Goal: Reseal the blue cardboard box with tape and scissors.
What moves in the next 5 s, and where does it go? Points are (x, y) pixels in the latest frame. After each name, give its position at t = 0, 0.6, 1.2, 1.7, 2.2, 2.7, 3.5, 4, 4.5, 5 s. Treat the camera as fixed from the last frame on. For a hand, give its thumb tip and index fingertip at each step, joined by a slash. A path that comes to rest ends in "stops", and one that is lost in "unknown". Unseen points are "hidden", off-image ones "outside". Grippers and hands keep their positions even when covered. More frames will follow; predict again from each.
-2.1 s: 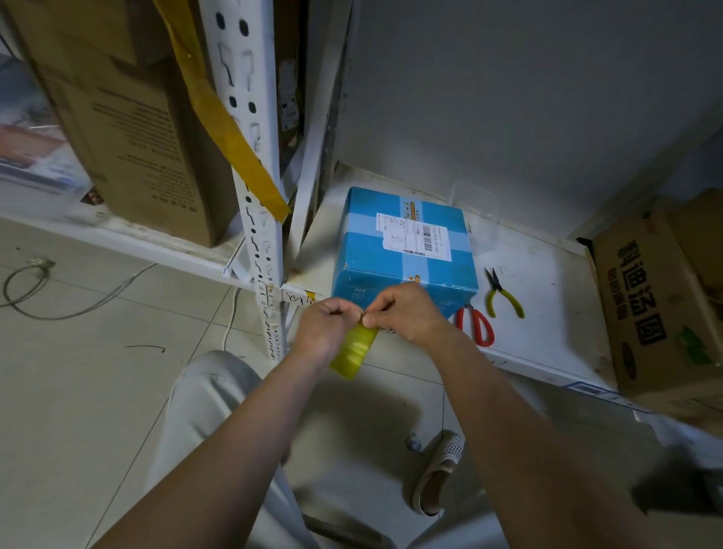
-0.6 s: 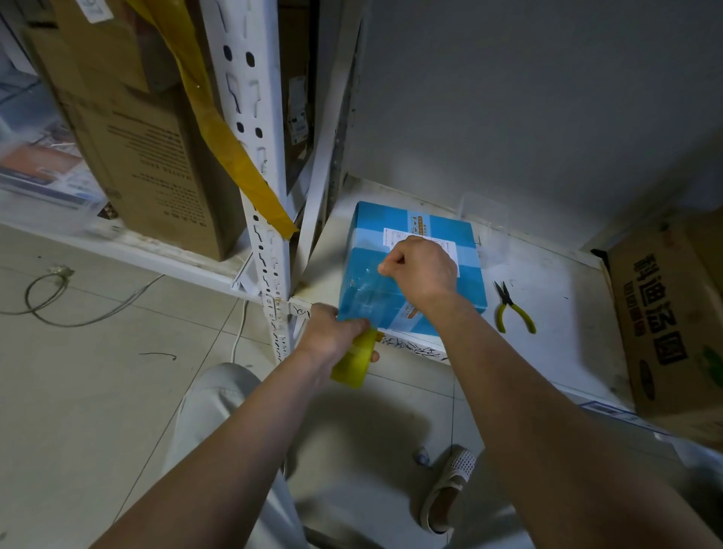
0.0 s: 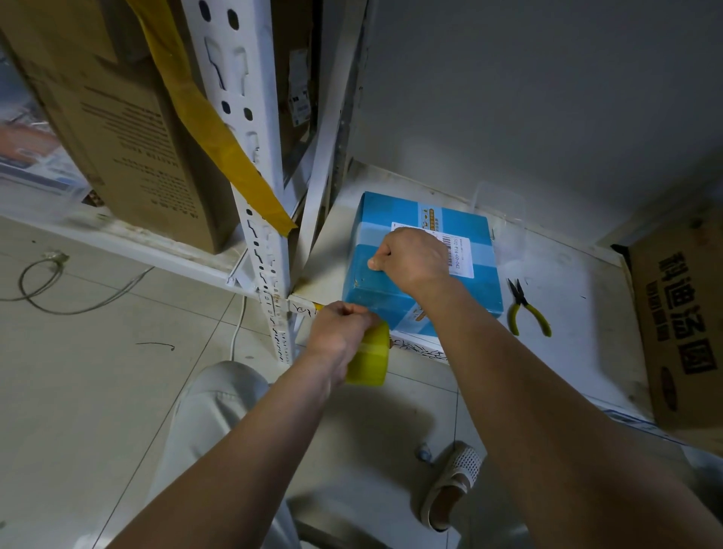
yellowish roll of packing tape: (368, 353) (365, 355) (366, 357) (361, 367) (357, 365) (359, 362) (360, 357) stops
red-handled scissors: (493, 343) (493, 343) (493, 343) (493, 343) (493, 343) (493, 343) (493, 343) (484, 336) (484, 370) (453, 348)
left hand: (383, 317)/(371, 311) (379, 321)/(368, 314) (375, 315)/(368, 316) (374, 339)/(360, 329) (370, 336)/(354, 323) (373, 333)/(348, 306) (366, 325)/(349, 312) (372, 319)/(359, 312) (369, 323)/(361, 316) (370, 317)/(360, 319)
right hand: (371, 255)/(387, 249) (367, 259)/(377, 256) (362, 250)/(380, 243) (355, 298)/(376, 245) (350, 295)/(378, 247) (367, 295)/(375, 245) (372, 297)/(374, 250) (481, 343)/(500, 337) (475, 363)/(487, 382) (438, 347)/(441, 349)

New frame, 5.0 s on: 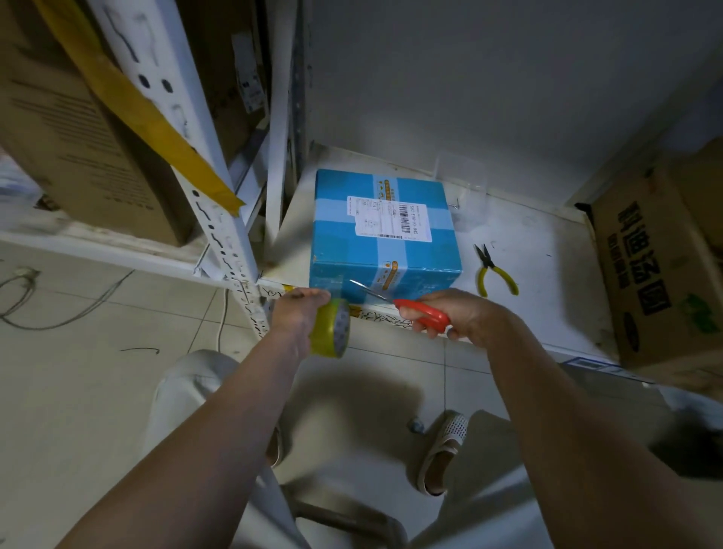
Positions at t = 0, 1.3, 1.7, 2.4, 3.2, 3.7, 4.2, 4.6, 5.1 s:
yellowish roll of packing tape: (329, 327) (312, 357) (359, 361) (445, 347) (445, 349) (445, 352) stops
red-handled scissors: (412, 308) (381, 317) (480, 343) (500, 306) stops
left hand: (334, 289)/(324, 292) (328, 321)/(323, 320) (365, 342)/(368, 343) (452, 318)/(454, 317) (449, 334)/(439, 327) (439, 336)/(431, 331) (356, 299)/(295, 295) (329, 272)/(315, 255) (314, 267)/(305, 228)
right hand: (399, 309)/(403, 311) (380, 333)/(380, 321) (465, 342)/(483, 357) (489, 322)/(500, 304) (449, 313)/(455, 317) (453, 312)/(478, 287) (427, 275)/(463, 233) (424, 272)/(443, 234) (439, 276)/(456, 242)

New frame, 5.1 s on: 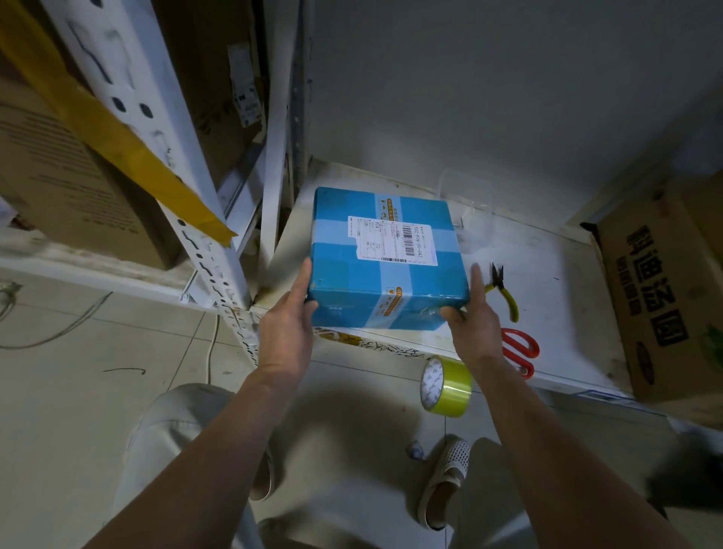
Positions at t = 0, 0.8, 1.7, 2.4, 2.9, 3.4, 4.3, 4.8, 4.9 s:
blue cardboard box: (386, 258) (384, 296) (377, 261) (378, 255) stops
yellowish roll of packing tape: (446, 387) (446, 387) (446, 387) (446, 386) (452, 384) (451, 378) (462, 380) (444, 379) (444, 368)
left hand: (312, 298)/(303, 256) (312, 264)/(295, 226) (330, 277)/(309, 240) (388, 365)/(397, 376) (478, 373)/(456, 371) (461, 344)/(449, 347) (492, 365)/(463, 331) (473, 352)/(468, 344) (477, 343)/(471, 332)
right hand: (446, 306)/(465, 269) (466, 246)/(471, 240) (446, 275)/(441, 271) (476, 350)/(473, 380) (478, 349)/(465, 339) (462, 350)/(471, 358) (472, 332)/(480, 307) (467, 302)/(474, 283) (467, 293)/(473, 274)

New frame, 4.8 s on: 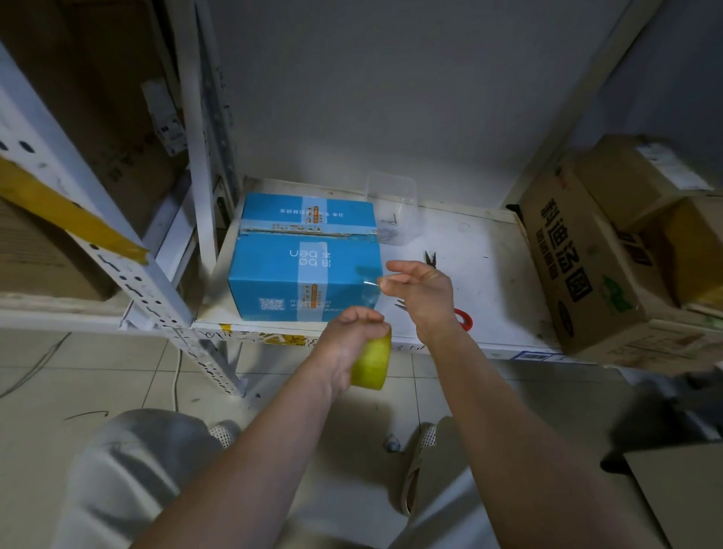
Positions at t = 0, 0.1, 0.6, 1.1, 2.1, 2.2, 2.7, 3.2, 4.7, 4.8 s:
yellowish roll of packing tape: (371, 358) (370, 347) (375, 329) (373, 329) (355, 334) (350, 335) (355, 335) (349, 358) (357, 346) (357, 347)
red-handled scissors: (460, 319) (460, 319) (460, 319) (460, 319) (460, 319) (460, 319) (460, 319) (460, 319) (432, 318) (431, 320)
left hand: (390, 327)/(385, 321) (394, 319)/(388, 310) (374, 278)/(362, 282) (373, 278)/(364, 283) (370, 291)/(365, 288) (368, 290)/(364, 284) (377, 322)/(370, 306) (370, 333)/(363, 328) (366, 317)/(359, 310) (363, 313)/(357, 311)
right hand: (380, 284)/(386, 267) (380, 277)/(384, 259) (370, 262)/(372, 247) (369, 265)/(375, 248) (359, 259)/(371, 257) (363, 267)/(370, 260) (365, 268)/(360, 265) (355, 286)/(358, 267) (437, 344)/(450, 319) (436, 340)/(449, 326)

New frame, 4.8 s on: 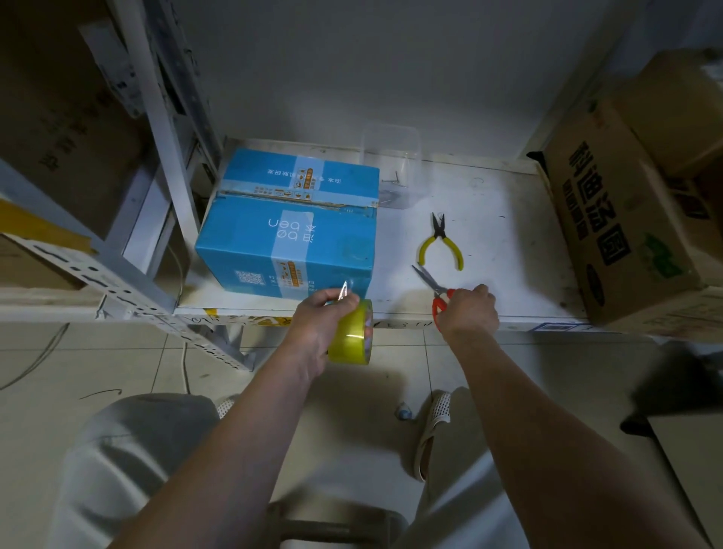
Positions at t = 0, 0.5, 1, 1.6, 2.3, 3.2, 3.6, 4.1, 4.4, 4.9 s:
blue cardboard box: (290, 224) (290, 224) (290, 224) (290, 224) (290, 224) (290, 224) (292, 223) (297, 223) (311, 232) (305, 245)
yellowish roll of packing tape: (352, 332) (349, 332) (352, 333) (351, 337) (331, 356) (316, 312) (325, 331) (328, 326) (286, 334) (310, 376)
red-handled scissors: (438, 297) (435, 302) (438, 313) (397, 296) (400, 315) (377, 330) stops
left hand: (358, 293)/(353, 290) (355, 296)/(350, 291) (354, 289)/(343, 289) (354, 293)/(348, 292) (352, 309)/(343, 307) (324, 317)/(324, 317) (330, 314)/(329, 321) (329, 312)/(329, 315) (288, 313)/(285, 313) (316, 354)/(312, 358)
right hand: (445, 315)/(460, 298) (433, 305)/(448, 302) (427, 316)/(431, 322) (388, 301)/(400, 306) (389, 321)/(397, 315) (351, 269)/(380, 227) (334, 276)/(366, 229) (364, 272)/(373, 227) (384, 256)/(388, 230) (391, 256)/(399, 228)

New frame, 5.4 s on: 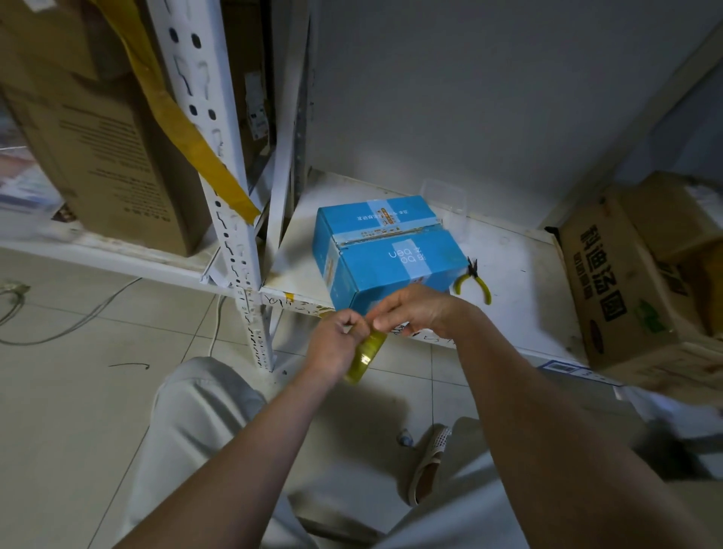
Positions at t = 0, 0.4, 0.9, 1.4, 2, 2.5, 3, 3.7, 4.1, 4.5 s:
blue cardboard box: (387, 254) (387, 254) (387, 254) (387, 254) (387, 254) (387, 254) (387, 254) (381, 245) (366, 236) (367, 237)
yellowish roll of packing tape: (365, 354) (356, 347) (352, 329) (318, 303) (325, 283) (319, 300) (320, 300) (317, 312) (358, 334) (374, 333)
left hand: (369, 322)/(370, 329) (364, 311)/(364, 312) (366, 318)/(366, 321) (345, 292)/(331, 293) (345, 268)/(319, 274) (352, 276)/(319, 274) (351, 279)/(319, 276) (354, 285)/(337, 272) (386, 300)/(377, 300) (398, 298)/(386, 298)
right hand: (370, 325)/(366, 319) (362, 316)/(365, 309) (362, 292)/(368, 289) (361, 268)/(362, 271) (372, 254)/(373, 258) (375, 264)/(380, 273) (372, 262)/(382, 270) (371, 253)/(394, 251) (378, 255)/(392, 239) (381, 259)/(385, 235)

